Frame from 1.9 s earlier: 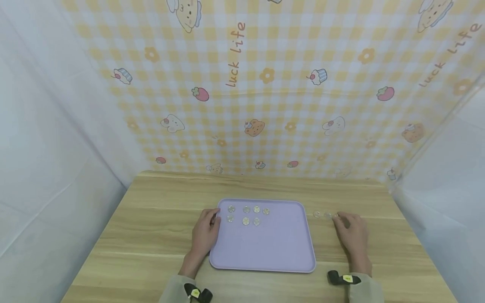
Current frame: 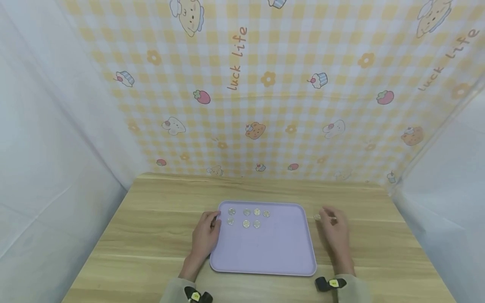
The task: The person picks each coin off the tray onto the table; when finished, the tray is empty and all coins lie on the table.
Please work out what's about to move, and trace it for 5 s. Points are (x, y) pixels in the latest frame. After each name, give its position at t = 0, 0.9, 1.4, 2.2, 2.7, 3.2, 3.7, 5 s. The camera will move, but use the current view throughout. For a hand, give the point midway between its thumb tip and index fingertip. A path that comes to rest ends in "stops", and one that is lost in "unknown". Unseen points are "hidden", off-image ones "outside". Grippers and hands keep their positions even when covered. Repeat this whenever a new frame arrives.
right hand: (322, 211) (295, 212) (276, 210) (260, 214) (263, 214) stops

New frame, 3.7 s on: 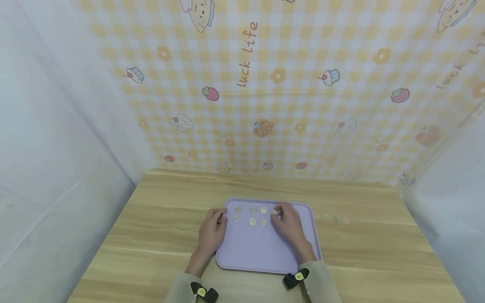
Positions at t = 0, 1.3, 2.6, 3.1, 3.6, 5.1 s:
right hand: (272, 214) (270, 217) (296, 206) (324, 204) (354, 215) (356, 221)

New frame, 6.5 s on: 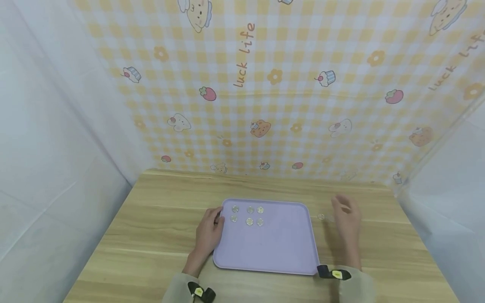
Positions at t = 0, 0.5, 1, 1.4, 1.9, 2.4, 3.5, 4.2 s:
right hand: (335, 197) (301, 197) (275, 204) (260, 213) (254, 221) (256, 225) stops

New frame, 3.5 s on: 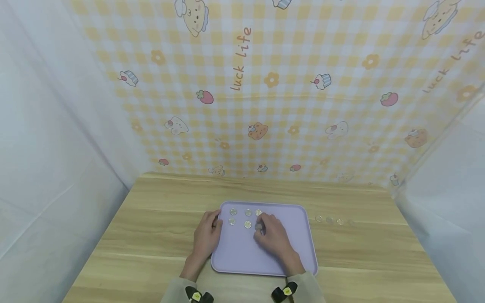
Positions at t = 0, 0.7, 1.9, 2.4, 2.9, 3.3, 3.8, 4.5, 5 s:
right hand: (256, 231) (253, 229) (270, 224) (315, 213) unknown

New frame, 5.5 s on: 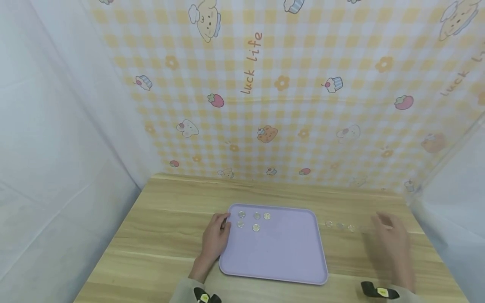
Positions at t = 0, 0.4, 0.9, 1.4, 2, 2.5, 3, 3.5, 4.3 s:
right hand: (376, 216) (339, 209) (310, 210) (289, 214) (267, 216) (261, 217) stops

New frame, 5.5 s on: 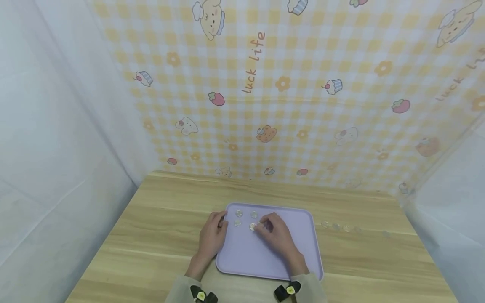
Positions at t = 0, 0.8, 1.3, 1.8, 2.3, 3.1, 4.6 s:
right hand: (255, 228) (295, 224) (328, 226) (324, 231) (322, 237) (322, 235) (292, 227)

